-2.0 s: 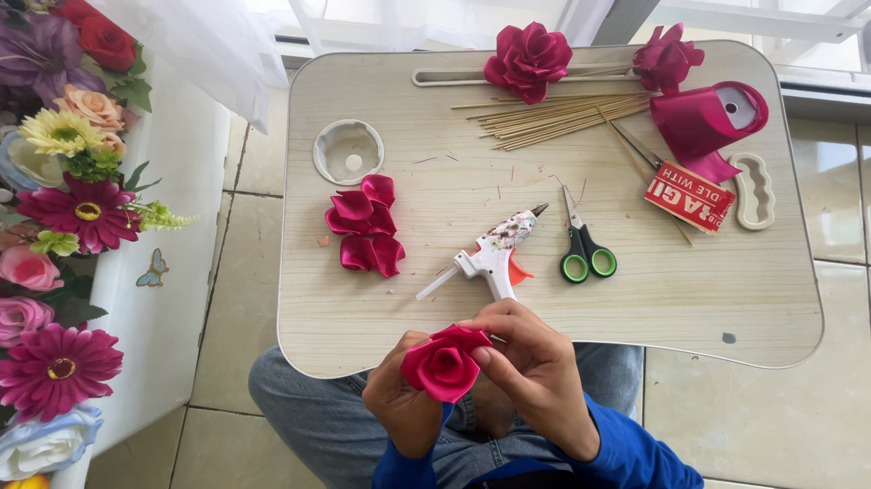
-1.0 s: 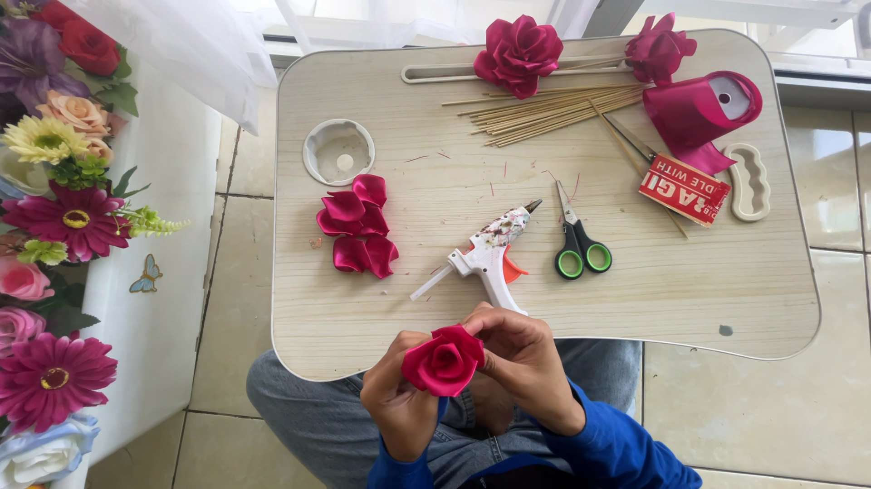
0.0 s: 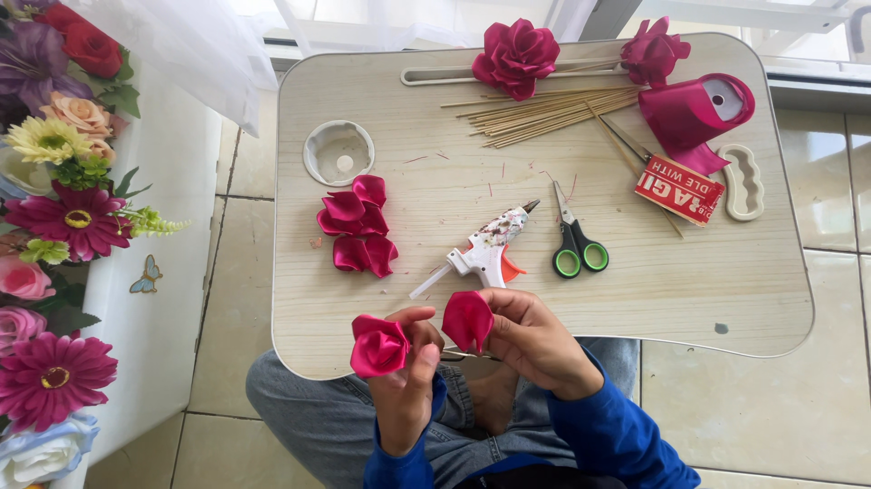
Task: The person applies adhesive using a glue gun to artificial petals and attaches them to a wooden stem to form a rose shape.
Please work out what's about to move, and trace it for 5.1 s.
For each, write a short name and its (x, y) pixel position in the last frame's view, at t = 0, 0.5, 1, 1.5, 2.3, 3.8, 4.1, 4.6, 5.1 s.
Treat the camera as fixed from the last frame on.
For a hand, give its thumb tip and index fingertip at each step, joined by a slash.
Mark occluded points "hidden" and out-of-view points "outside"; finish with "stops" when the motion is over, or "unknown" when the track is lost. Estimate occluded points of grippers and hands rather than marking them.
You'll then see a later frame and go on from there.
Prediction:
pink satin rose on wooden stem: (378, 348) (364, 317) (327, 319) (362, 280) (381, 275) stops
white hot glue gun: (486, 251) (486, 257) (508, 271) (511, 346) (507, 341) (504, 329) stops
pink satin petal: (467, 319) (415, 322) (381, 314) (407, 284) (420, 280) stops
left hand: (435, 344)/(429, 315) (408, 319)/(398, 315) (367, 306)/(365, 319) (395, 276)/(379, 263) (412, 273)/(394, 261) stops
right hand: (484, 318)/(464, 310) (473, 303)/(507, 268) (503, 302)/(511, 274) (510, 374)/(491, 334) (504, 365)/(495, 325) (499, 351)/(493, 349) stops

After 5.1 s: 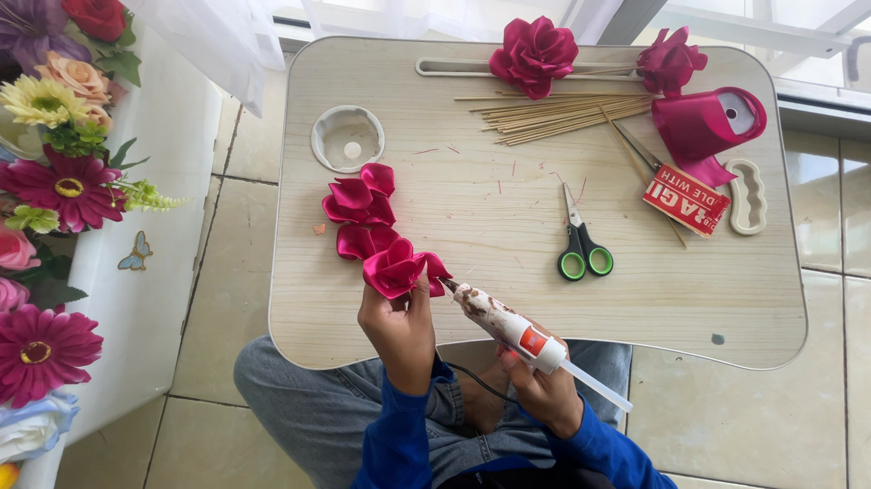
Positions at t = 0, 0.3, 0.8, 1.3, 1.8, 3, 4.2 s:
pink satin rose on wooden stem: (393, 270) (392, 269) (389, 268) (366, 275) (362, 307) (463, 366) (461, 353)
white hot glue gun: (512, 330) (516, 330) (519, 330) (535, 293) (495, 249) stops
pink satin petal: (434, 273) (433, 272) (430, 271) (416, 276) (419, 302) (487, 303) (478, 322)
left hand: (422, 269)/(406, 257) (422, 269)/(406, 257) (420, 267)/(405, 256) (406, 267)/(394, 264) (413, 292)/(405, 318) (467, 360)/(450, 341) (453, 351)/(431, 331)
right hand: (504, 349)/(500, 352) (508, 350)/(504, 353) (509, 349)/(504, 350) (523, 322)/(530, 300) (484, 284)/(514, 251) (499, 306)/(507, 297) (493, 329)/(497, 317)

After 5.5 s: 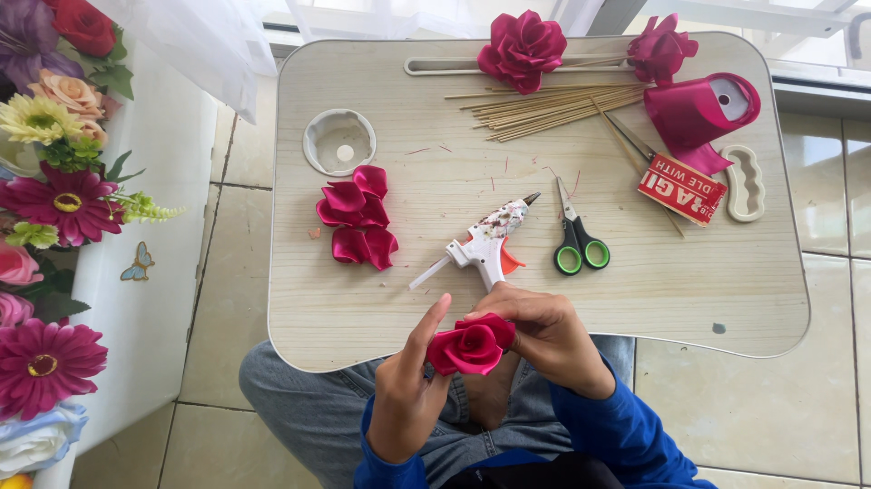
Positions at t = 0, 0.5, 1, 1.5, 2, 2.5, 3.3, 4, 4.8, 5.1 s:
pink satin rose on wooden stem: (467, 348) (465, 352) (475, 351) (480, 361) (477, 343) (480, 352) (489, 368) (486, 361) (486, 334) (486, 325)
pink satin petal: (493, 329) (494, 338) (502, 339) (507, 352) (507, 335) (507, 338) (517, 356) (514, 349) (514, 324) (514, 315)
left hand: (462, 352)/(443, 305) (471, 347)/(454, 339) (460, 347)/(461, 330) (469, 357)/(465, 333) (472, 344)/(462, 335) (464, 347)/(456, 336) (470, 358)/(465, 348) (467, 353)/(462, 345) (481, 350)/(456, 310) (473, 333)/(469, 339)
right hand: (487, 331)/(464, 323) (492, 331)/(468, 323) (493, 334)/(471, 326) (490, 345)/(467, 333) (491, 331)/(474, 311) (498, 337)/(479, 337) (500, 353)/(476, 345) (510, 354)/(472, 337) (488, 348)/(479, 321) (488, 345)/(476, 308)

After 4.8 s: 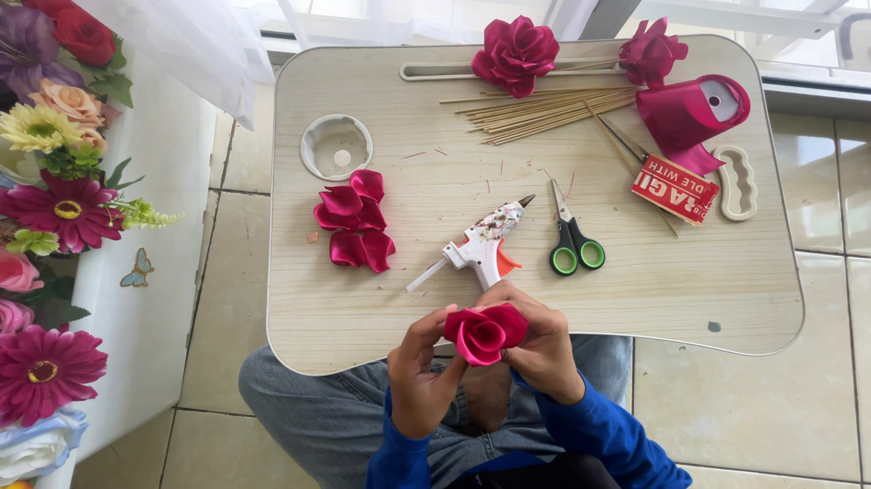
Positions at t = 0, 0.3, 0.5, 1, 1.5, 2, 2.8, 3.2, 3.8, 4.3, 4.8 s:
pink satin rose on wooden stem: (482, 334) (482, 325) (477, 323) (490, 321) (489, 293) (486, 299) (484, 305) (482, 312) (473, 321) (489, 329) (480, 327)
pink satin petal: (509, 323) (509, 314) (505, 314) (522, 307) (522, 285) (517, 290) (517, 295) (515, 304) (506, 311) hidden hidden
left hand: (478, 350)/(452, 311) (469, 333)/(466, 339) (462, 330)/(462, 332) (464, 326)/(471, 319) (465, 306)/(466, 302) (463, 308)/(465, 309) (467, 319)/(467, 328) (466, 322)/(467, 329) (474, 337)/(459, 329) (468, 333)/(469, 326) (474, 335)/(463, 321)
right hand: (483, 348)/(475, 322) (484, 345)/(472, 309) (497, 335)/(474, 315) (499, 317)/(478, 303) (491, 295)/(486, 299) (488, 298)/(476, 289) (489, 309)/(471, 288) (490, 318)/(475, 286) (502, 327)/(483, 296) (512, 318)/(482, 305) (510, 321)/(477, 305)

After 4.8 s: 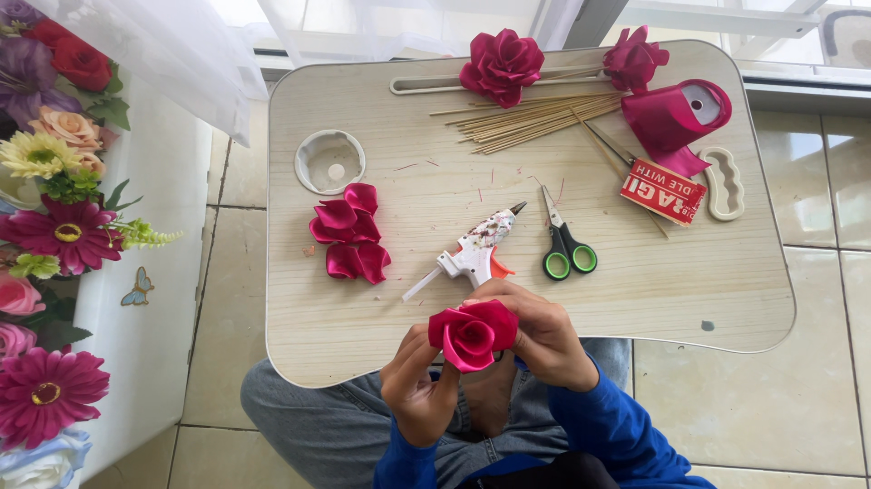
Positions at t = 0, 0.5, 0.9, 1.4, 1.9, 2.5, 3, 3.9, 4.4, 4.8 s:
pink satin rose on wooden stem: (472, 336) (473, 327) (478, 338) (470, 343) (464, 352) (447, 337) (462, 338) (478, 352) (430, 309) (438, 320)
left hand: (467, 344)/(457, 330) (471, 342)/(460, 331) (480, 347)/(459, 338) (482, 352)/(455, 339) (480, 361)/(455, 337) (463, 352)/(459, 343) (457, 342)/(467, 339) (474, 356)/(477, 359) (447, 345)/(453, 326) (455, 339)/(454, 319)
right hand: (501, 329)/(470, 314) (489, 344)/(469, 310) (458, 347)/(470, 302) (451, 356)/(474, 296) (495, 371)/(459, 312) (470, 339)/(473, 332) (477, 345)/(480, 329) (498, 356)/(479, 331) (485, 329)/(480, 314) (462, 333)/(468, 324)

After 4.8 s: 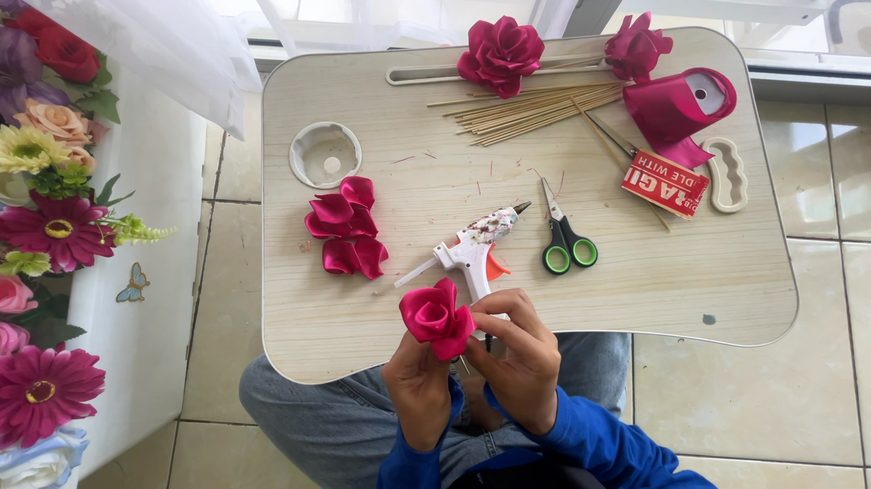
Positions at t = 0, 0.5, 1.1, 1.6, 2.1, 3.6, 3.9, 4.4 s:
pink satin rose on wooden stem: (435, 318) (456, 335) (481, 350) (481, 356) (411, 343) (354, 321) (371, 322) (348, 303)
pink satin petal: (370, 257) (370, 257) (370, 257) (370, 257) (370, 257) (426, 278) (416, 291) (437, 246)
pink satin petal: (339, 255) (339, 255) (339, 255) (339, 255) (339, 255) (408, 295) (411, 304) (406, 291)
left hand: (453, 336)/(452, 316) (453, 342)/(457, 339) (455, 352)/(454, 338) (463, 357)/(456, 348) (442, 354)/(416, 332) (392, 335)/(376, 312) (406, 334)/(380, 292) (385, 324)/(375, 314)
right hand: (461, 331)/(466, 322) (465, 337)/(463, 326) (474, 362)/(469, 335) (511, 390)/(476, 306) (509, 254)/(495, 245) (431, 263)/(427, 266) (418, 274)/(416, 280) (439, 232)/(449, 235)

